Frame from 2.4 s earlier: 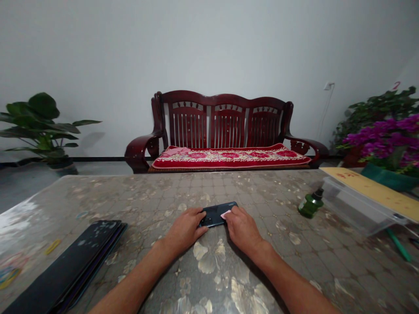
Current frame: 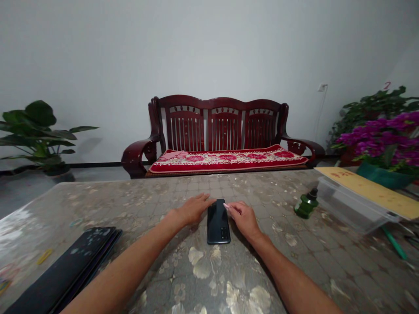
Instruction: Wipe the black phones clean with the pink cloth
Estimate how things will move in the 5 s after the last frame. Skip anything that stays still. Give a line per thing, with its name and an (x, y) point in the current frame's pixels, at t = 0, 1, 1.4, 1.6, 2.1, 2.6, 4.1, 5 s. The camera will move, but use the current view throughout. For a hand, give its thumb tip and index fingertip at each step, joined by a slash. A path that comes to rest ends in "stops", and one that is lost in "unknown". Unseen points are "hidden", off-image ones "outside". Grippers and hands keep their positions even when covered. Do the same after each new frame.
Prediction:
black phone: (218, 221) (215, 227) (210, 232) (208, 234) (207, 234) (207, 231) (212, 225) (210, 227)
pink cloth: (226, 206) (229, 206) (225, 215) (221, 220) (218, 221) (219, 223) (238, 215) (235, 220)
left hand: (195, 215)/(216, 201) (193, 233)/(203, 217) (197, 248)/(196, 229) (190, 252)/(199, 227) (193, 249)/(200, 228) (193, 248)/(201, 230) (196, 241)/(200, 229) (212, 240)/(213, 215)
right hand: (227, 206)/(224, 208) (231, 207)/(227, 208) (227, 215)/(224, 221) (224, 221)/(221, 226) (222, 224)/(216, 226) (220, 224)/(219, 230) (232, 208)/(237, 214) (233, 217)/(233, 218)

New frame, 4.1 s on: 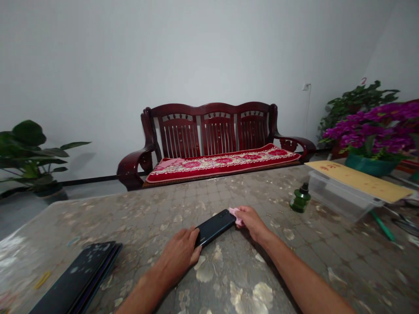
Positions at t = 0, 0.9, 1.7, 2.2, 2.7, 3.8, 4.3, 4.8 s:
black phone: (212, 229) (210, 231) (191, 205) (193, 209) (195, 209) (191, 205) (194, 205) (197, 205)
pink cloth: (236, 216) (233, 222) (220, 205) (201, 205) (199, 210) (207, 206) stops
left hand: (197, 247)/(201, 234) (213, 243)/(213, 219) (182, 198)/(192, 192) (185, 204)/(197, 199) (186, 203)/(195, 197) (181, 199)/(191, 194) unknown
right hand: (230, 210)/(235, 216) (231, 218)/(232, 220) (221, 201)/(217, 201) (204, 211)/(194, 208) (204, 217)/(192, 214) (211, 216)/(199, 211) (218, 210)/(207, 205) (217, 213)/(204, 209)

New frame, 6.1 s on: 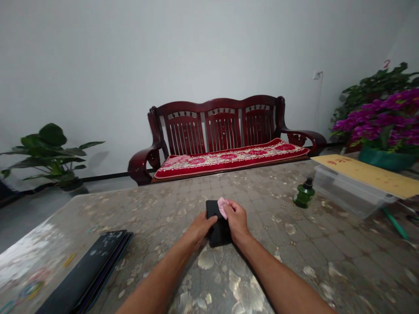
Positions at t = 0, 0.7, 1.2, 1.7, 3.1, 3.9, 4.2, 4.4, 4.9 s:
pink cloth: (223, 207) (221, 209) (224, 206) (214, 205) (204, 206) (207, 216) (205, 211) (208, 217) (210, 217)
right hand: (223, 204)/(222, 202) (221, 206)/(220, 204) (224, 202)/(223, 201) (217, 203)/(216, 207) (208, 208)/(205, 212) (209, 216)/(205, 221) (209, 213)/(205, 218) (211, 218)/(206, 224) (213, 218)/(208, 223)

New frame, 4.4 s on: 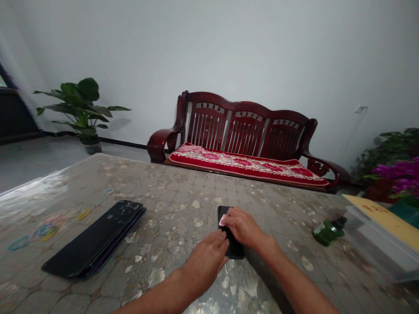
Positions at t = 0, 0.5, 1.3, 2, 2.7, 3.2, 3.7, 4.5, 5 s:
pink cloth: (223, 220) (225, 220) (226, 212) (227, 222) (221, 216) (226, 219) (237, 217) (255, 214) (249, 213)
left hand: (226, 259)/(230, 246) (225, 259)/(230, 245) (223, 259)/(229, 246) (225, 256)/(229, 251) (224, 256)/(228, 253) (223, 258)/(226, 256) (229, 253)/(225, 254) (214, 225)/(236, 218) (214, 241)/(217, 222)
right hand: (226, 221)/(219, 225) (228, 223)/(221, 226) (231, 217)/(224, 218) (230, 224)/(224, 226) (225, 218)/(219, 221) (230, 224)/(223, 226) unknown

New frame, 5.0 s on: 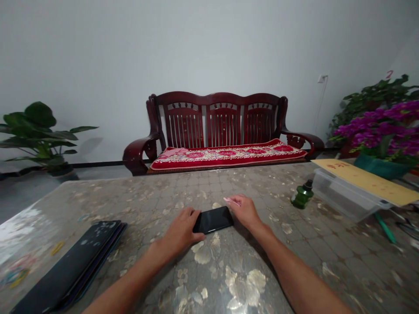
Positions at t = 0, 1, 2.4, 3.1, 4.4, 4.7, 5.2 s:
black phone: (212, 220) (206, 224) (207, 222) (207, 222) (206, 211) stops
pink cloth: (228, 200) (215, 212) (216, 219) (214, 218) (205, 207) (215, 200) (227, 195)
left hand: (200, 234)/(201, 216) (195, 240)/(201, 224) (196, 240)/(201, 225) (195, 238)/(201, 222) (196, 218)/(198, 220) stops
right hand: (226, 200)/(226, 202) (218, 212)/(215, 216) (219, 220)/(216, 225) (218, 219)/(214, 224) (208, 212)/(202, 210) (217, 207)/(211, 204) (228, 196)/(224, 196)

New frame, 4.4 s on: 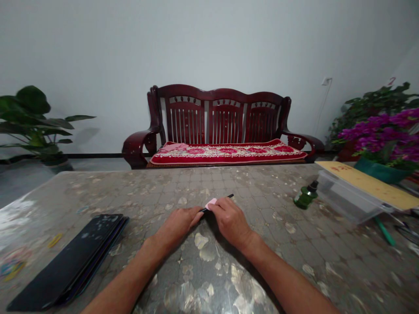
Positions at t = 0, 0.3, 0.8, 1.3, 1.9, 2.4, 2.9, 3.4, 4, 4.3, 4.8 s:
black phone: (211, 208) (210, 207) (212, 208) (215, 213) (213, 218) stops
pink cloth: (211, 204) (221, 197) (232, 192) (230, 199) (227, 207) (223, 206) (224, 204) (222, 206) (216, 209) (228, 204) (223, 207)
left hand: (201, 214)/(202, 216) (201, 213)/(201, 216) (202, 216)/(203, 215) (201, 224)/(208, 215) (199, 232)/(208, 218) (202, 231)/(207, 217) (204, 231)/(206, 213) (204, 235)/(207, 212) (204, 234)/(208, 212) (203, 232)/(207, 211) (199, 228)/(205, 211)
right hand: (215, 209)/(208, 207) (223, 204)/(216, 201) (234, 193)/(229, 194) unknown

